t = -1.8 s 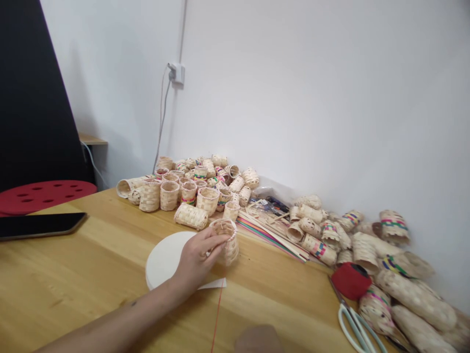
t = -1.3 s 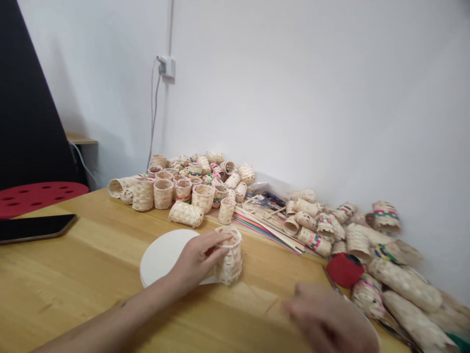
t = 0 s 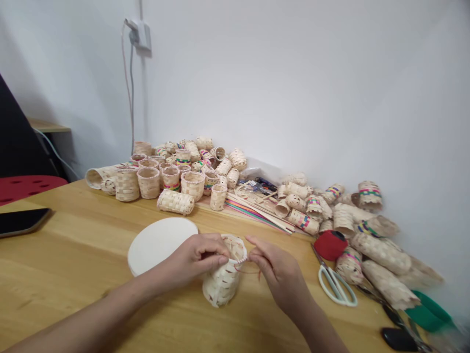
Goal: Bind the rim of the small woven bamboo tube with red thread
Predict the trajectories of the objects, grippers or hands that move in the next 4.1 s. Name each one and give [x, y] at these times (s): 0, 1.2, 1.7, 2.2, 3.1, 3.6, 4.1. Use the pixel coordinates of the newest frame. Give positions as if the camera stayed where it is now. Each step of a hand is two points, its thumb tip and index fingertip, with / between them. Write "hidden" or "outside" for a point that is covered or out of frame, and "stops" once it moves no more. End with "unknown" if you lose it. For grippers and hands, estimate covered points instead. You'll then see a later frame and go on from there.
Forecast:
small woven bamboo tube: [224, 272] [224, 278] [225, 282] stops
red thread with needle: [251, 271] [245, 284] stops
left hand: [231, 257]/[229, 270] [233, 276]/[225, 290] [234, 281]/[230, 290] [233, 281]/[230, 290] [234, 281]/[229, 292] [231, 275]/[228, 282] [235, 283]/[237, 294]
right hand: [257, 252]/[246, 241] [248, 262]/[239, 277] [241, 270]/[237, 288] [246, 265]/[240, 282] [244, 267]/[238, 284] [248, 268]/[240, 283] [250, 269]/[241, 285]

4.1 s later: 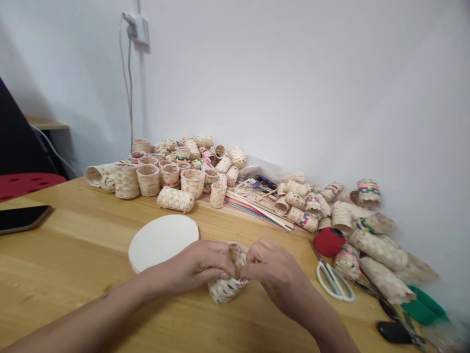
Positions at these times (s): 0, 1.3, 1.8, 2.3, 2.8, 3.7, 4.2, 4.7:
small woven bamboo tube: [228, 276] [228, 274] [228, 274] [227, 273] [229, 271] [227, 264] [229, 251] [224, 232]
red thread with needle: [243, 281] [242, 279] [242, 280] [247, 277] [247, 275] [232, 243] [237, 247] [241, 251]
left hand: [235, 278]/[237, 289] [229, 279]/[234, 285] [231, 280]/[234, 287] [232, 274]/[231, 279] [232, 273]/[232, 279] [230, 255]/[236, 260] [228, 251]/[232, 259] [220, 244]/[229, 242]
right hand: [249, 265]/[241, 280] [246, 263]/[239, 280] [246, 263]/[239, 280] [242, 262]/[235, 272] [245, 260]/[241, 268] [229, 265]/[224, 263] [229, 285]/[220, 291] [249, 241]/[248, 239]

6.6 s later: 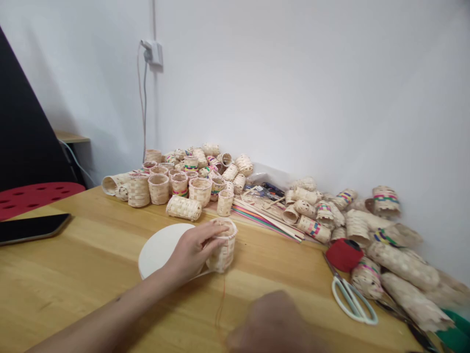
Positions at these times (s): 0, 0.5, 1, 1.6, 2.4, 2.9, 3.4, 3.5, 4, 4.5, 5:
small woven bamboo tube: [221, 246] [240, 274] [239, 272] [237, 273] [234, 277] [233, 277] [233, 276] [232, 276] [234, 276] [237, 275] [233, 272]
left hand: [222, 240]/[231, 229] [232, 262]/[235, 258] [238, 271]/[243, 277] [234, 262]/[243, 255] [235, 268]/[236, 276] [236, 266]/[231, 275] [236, 276]/[231, 283] [236, 274]/[232, 283] [235, 277]/[244, 279] [238, 282]/[241, 287] [235, 264]/[231, 276]

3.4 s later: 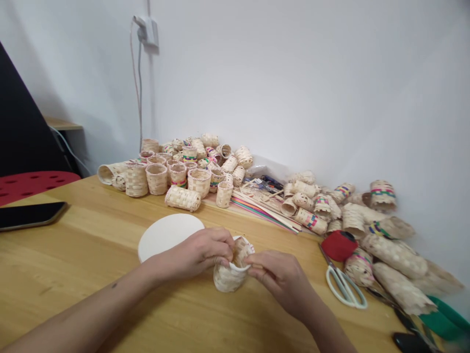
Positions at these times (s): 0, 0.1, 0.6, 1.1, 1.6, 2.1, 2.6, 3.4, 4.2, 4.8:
left hand: [236, 264]/[231, 271] [236, 263]/[232, 271] [235, 266]/[243, 267] [237, 270]/[241, 275] [235, 253]/[230, 265] [237, 261]/[240, 271] [236, 260]/[237, 265] [235, 266]/[236, 271] [236, 272]/[237, 278] [236, 264]/[235, 270]
right hand: [250, 269]/[245, 268] [246, 272]/[243, 268] [243, 271]/[244, 283] [243, 271]/[247, 284] [251, 265]/[244, 262] [246, 266]/[244, 272] [272, 246]/[259, 232] [257, 258]/[245, 262] [244, 260]/[240, 274] [244, 251]/[237, 259]

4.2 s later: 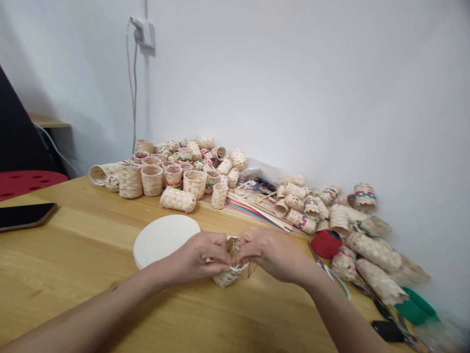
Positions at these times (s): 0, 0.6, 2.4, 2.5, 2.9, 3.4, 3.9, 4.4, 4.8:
small woven bamboo tube: [231, 263] [229, 259] [225, 252] [229, 266] [231, 266] [233, 269] [234, 273] stops
red thread with needle: [249, 271] [250, 266] hidden [269, 285] [241, 280] [241, 280] [245, 286] [249, 294] [247, 286]
left hand: [232, 269]/[233, 275] [232, 262]/[231, 268] [227, 247]/[229, 253] [232, 258]/[233, 265] [233, 262]/[234, 268] [236, 268]/[236, 273] [237, 273]/[238, 280] stops
right hand: [239, 258]/[235, 271] [239, 249]/[232, 257] unknown

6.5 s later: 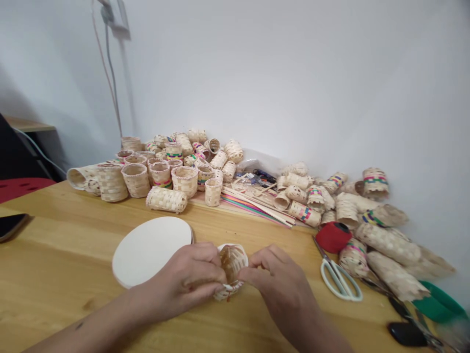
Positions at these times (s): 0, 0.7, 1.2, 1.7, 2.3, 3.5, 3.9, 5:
small woven bamboo tube: [231, 272] [227, 272] [219, 283] [217, 283] [218, 279] [216, 248] [217, 237] [194, 221]
red thread with needle: [232, 294] [238, 294] [234, 303] [232, 301] [232, 283] hidden [236, 253] hidden
left hand: [224, 286]/[220, 298] [224, 283]/[223, 292] [223, 287]/[223, 292] [222, 286]/[222, 291] [222, 284]/[227, 286] [212, 246]/[214, 255] [212, 253]/[220, 253] [192, 225]/[204, 221]
right hand: [252, 274]/[242, 280] [243, 268]/[236, 280] [233, 268]/[231, 284] [228, 270]/[228, 285] [238, 261]/[229, 270] unknown

